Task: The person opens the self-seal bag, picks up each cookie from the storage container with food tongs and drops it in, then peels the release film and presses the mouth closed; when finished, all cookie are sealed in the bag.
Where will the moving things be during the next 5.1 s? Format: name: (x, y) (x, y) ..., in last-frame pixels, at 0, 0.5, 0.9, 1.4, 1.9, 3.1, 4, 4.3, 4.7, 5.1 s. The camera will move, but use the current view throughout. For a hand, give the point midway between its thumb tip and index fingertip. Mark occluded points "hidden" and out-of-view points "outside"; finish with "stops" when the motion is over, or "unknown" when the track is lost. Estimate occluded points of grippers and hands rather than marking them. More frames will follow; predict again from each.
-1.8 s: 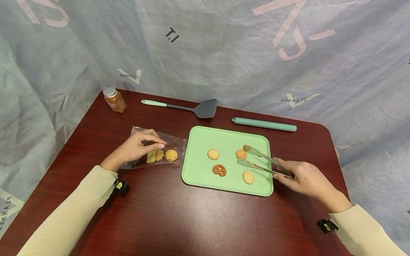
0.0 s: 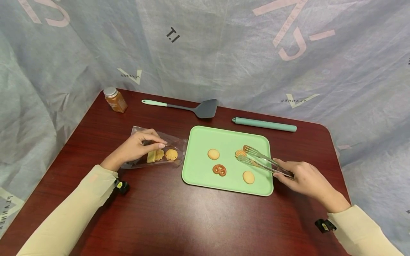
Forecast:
metal food tongs: (265, 163) (263, 162) (262, 162) (259, 161) (244, 160) (194, 154) (184, 154) (182, 154) stops
swirl butter cookie: (240, 154) (240, 155) (240, 155) (236, 154) (218, 154) (172, 155) (161, 156) (159, 155) stops
right hand: (277, 168) (275, 168) (275, 168) (272, 167) (254, 165) (208, 155) (195, 155) (193, 155) (189, 155) (189, 155)

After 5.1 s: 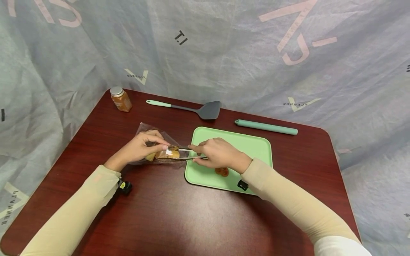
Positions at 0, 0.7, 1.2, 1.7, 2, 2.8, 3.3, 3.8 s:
metal food tongs: (183, 154) (219, 155) (244, 169) (245, 173) (247, 173) (247, 172) (246, 171) (239, 167)
brown pretzel-shaped cookie: (222, 171) (222, 171) (222, 171) (222, 171) (222, 171) (222, 168) (221, 167) (213, 164)
right hand: (193, 154) (228, 158) (254, 172) (256, 177) (256, 177) (257, 176) (257, 175) (248, 171)

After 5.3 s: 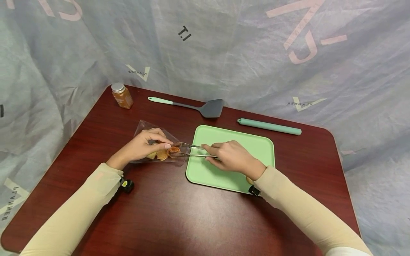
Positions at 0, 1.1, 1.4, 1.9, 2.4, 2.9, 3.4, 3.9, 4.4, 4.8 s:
metal food tongs: (197, 151) (251, 162) (260, 170) (279, 181) (279, 181) (275, 178) (264, 173) (245, 163) (224, 158) (212, 155)
round pale cookie: (250, 180) (250, 180) (250, 180) (250, 180) (251, 175) (248, 172) (237, 169) (218, 160) (198, 156) (187, 154)
right hand: (207, 153) (259, 166) (271, 175) (291, 184) (291, 184) (287, 182) (275, 176) (255, 167) (234, 160) (223, 157)

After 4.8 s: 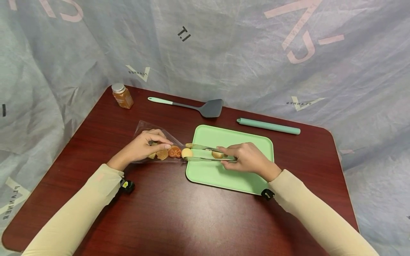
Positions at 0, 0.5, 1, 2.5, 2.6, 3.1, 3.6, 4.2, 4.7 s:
metal food tongs: (211, 154) (204, 154) (203, 155) (201, 150) (206, 149) (235, 156) (251, 160) (247, 159) (244, 158)
round pale cookie: (186, 154) (181, 155) (180, 156) (175, 153) stops
right hand: (222, 156) (216, 156) (215, 156) (213, 150) (216, 150) (245, 158) (261, 163) (257, 163) (253, 161)

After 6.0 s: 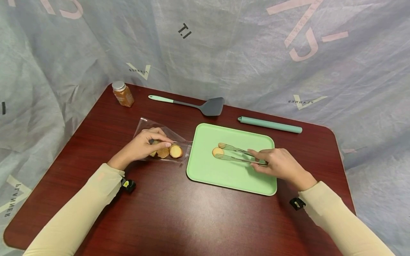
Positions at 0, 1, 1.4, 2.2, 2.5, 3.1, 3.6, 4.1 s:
metal food tongs: (243, 156) (217, 154) (205, 154) (203, 148) (200, 149) (198, 149) (199, 149) (205, 156)
round pale cookie: (218, 152) (192, 152) (182, 152) (179, 147) (176, 148) (175, 147) (174, 147) (175, 141)
right hand: (252, 159) (228, 157) (216, 156) (214, 150) (209, 151) (206, 152) (208, 152) (216, 158)

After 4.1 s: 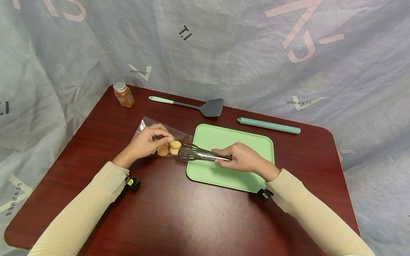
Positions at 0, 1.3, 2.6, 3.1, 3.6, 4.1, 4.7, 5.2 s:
metal food tongs: (205, 155) (299, 158) (293, 172) stops
left hand: (174, 139) (175, 139) (175, 139) (174, 138) (175, 137) (176, 133) (185, 128) (178, 126)
right hand: (216, 158) (304, 162) (297, 173) (283, 160) (205, 152) (188, 155) (182, 163) (183, 154)

